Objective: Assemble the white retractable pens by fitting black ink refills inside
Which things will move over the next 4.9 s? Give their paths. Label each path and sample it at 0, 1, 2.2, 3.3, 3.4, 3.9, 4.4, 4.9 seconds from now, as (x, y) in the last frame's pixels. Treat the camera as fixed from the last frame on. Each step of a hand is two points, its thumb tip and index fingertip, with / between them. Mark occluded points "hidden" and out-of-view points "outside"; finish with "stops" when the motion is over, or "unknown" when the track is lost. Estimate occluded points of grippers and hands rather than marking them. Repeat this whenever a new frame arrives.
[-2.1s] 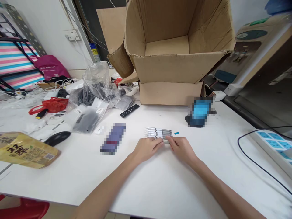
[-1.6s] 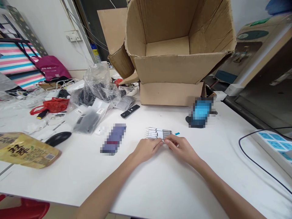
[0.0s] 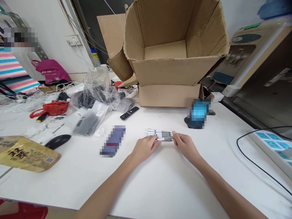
white retractable pen: (162, 139) (170, 144) (166, 146) (166, 148) (166, 149) (166, 149) (166, 150) (164, 147)
left hand: (159, 142)/(158, 142) (158, 144)/(155, 148) (160, 149)/(158, 150) (160, 148)/(159, 150) (160, 148)/(158, 150) (160, 148)/(158, 150) (160, 149)/(159, 151) (160, 149)/(163, 146)
right hand: (173, 132)/(179, 145) (162, 147)/(167, 148) (161, 150)/(164, 150) (162, 151)/(165, 151) (163, 151)/(166, 152) (162, 152)/(165, 153) (160, 153)/(164, 151) (162, 149)/(161, 146)

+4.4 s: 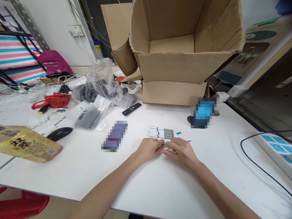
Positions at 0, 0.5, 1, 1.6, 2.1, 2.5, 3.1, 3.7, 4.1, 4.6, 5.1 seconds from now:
white retractable pen: (168, 147) (167, 145) (169, 146) (168, 145) (168, 145) (169, 146) (168, 146) (168, 147) (168, 146) (168, 142) (163, 139)
left hand: (162, 146)/(160, 149) (162, 146)/(164, 144) (162, 146)/(163, 146) (164, 146)/(163, 146) (163, 146)/(163, 146) (163, 146)/(163, 145) (162, 147)/(162, 146) (162, 147)/(162, 146) (162, 146)/(162, 146) (164, 143)/(163, 147) (163, 141)/(161, 144)
right hand: (163, 150)/(167, 149) (164, 147)/(163, 144) (165, 148)/(169, 150) (165, 146)/(166, 148) (166, 146)/(168, 149) (165, 147)/(168, 150) (165, 148)/(167, 151) (165, 147)/(167, 150) (165, 147)/(167, 150) (167, 143)/(164, 143) (170, 139)/(165, 138)

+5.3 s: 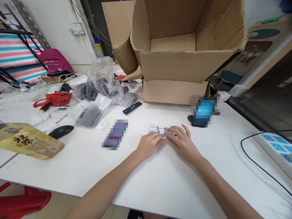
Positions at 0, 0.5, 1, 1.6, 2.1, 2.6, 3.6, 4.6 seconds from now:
white retractable pen: (162, 136) (139, 124) stops
white retractable pen: hidden (158, 135) (159, 138) (162, 139) (162, 138) (163, 140) stops
left hand: (163, 139)/(163, 137) (139, 126)/(137, 128) (139, 127)/(137, 126) (160, 138)/(159, 137) (162, 140)/(161, 138) (160, 141)/(162, 141) (162, 141)/(160, 142) (163, 142)/(162, 143)
right hand: (170, 137)/(165, 134) (171, 137)/(168, 138) (169, 139)/(168, 139) (168, 139)/(167, 140) (169, 138)/(168, 140) (168, 142)/(164, 140) (169, 139)/(172, 143) (170, 142)/(166, 133)

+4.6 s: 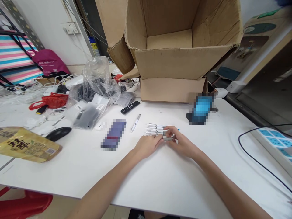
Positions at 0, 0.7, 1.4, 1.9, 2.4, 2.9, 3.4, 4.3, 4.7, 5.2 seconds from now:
white retractable pen: (162, 139) (160, 139) (154, 138) (154, 139) (155, 139) (157, 139) (152, 134) stops
grey pen grip tip: (169, 139) (170, 139) (177, 136) (181, 130) (177, 135) (173, 138) (176, 136) hidden hidden hidden
black ink refill: hidden hidden (159, 137) (160, 137) (160, 137) (163, 139) (165, 131) (163, 133) stops
left hand: (161, 141)/(161, 141) (158, 140)/(159, 142) (162, 139)/(155, 142) (162, 138)/(155, 144) (162, 139)/(155, 145) (161, 140)/(160, 141) (158, 132)/(156, 137) (152, 127)/(147, 137) stops
right hand: (168, 141)/(164, 132) (169, 141)/(163, 135) (173, 137)/(167, 131) (178, 130)/(177, 130) (170, 132)/(170, 137) (166, 137)/(166, 142) (173, 130)/(173, 134) (171, 130)/(171, 139) (171, 130)/(171, 140) (170, 131)/(170, 141)

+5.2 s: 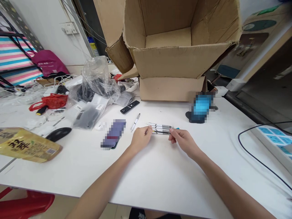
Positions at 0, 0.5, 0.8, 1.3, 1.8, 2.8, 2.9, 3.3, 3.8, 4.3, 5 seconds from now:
right hand: (170, 130)/(170, 140) (169, 129)/(169, 139) (168, 132)/(168, 135) (168, 131)/(168, 137) (168, 131)/(168, 138) (167, 132)/(167, 134) (168, 131)/(168, 136) (168, 131)/(167, 135) (168, 132)/(168, 136) (169, 131)/(169, 136) (170, 129)/(175, 142)

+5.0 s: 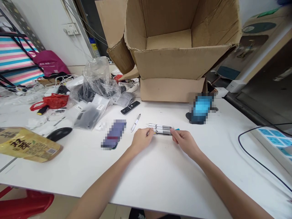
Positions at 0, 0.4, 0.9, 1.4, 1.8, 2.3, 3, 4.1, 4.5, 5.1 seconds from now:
white retractable pen: (154, 133) (153, 133) (153, 133) (153, 134) (156, 139) (153, 134) (153, 133) (157, 138) (159, 137) (161, 139)
grey pen grip tip: hidden hidden hidden hidden hidden (174, 134) (181, 126) (165, 138) stops
left hand: (152, 129)/(147, 138) (152, 128)/(149, 139) (152, 129)/(149, 139) (153, 130)/(150, 140) (156, 135)/(155, 144) (154, 131)/(151, 141) (152, 130)/(151, 140) (157, 134)/(156, 143) (162, 140)/(158, 141) (163, 141)/(164, 139)
right hand: (171, 130)/(175, 143) (169, 132)/(170, 135) (169, 133)/(169, 135) (168, 133)/(169, 135) (164, 138)/(166, 143) (175, 127)/(173, 133) (180, 128)/(182, 130) (165, 137)/(163, 137) (165, 136)/(165, 142) (166, 134)/(171, 146)

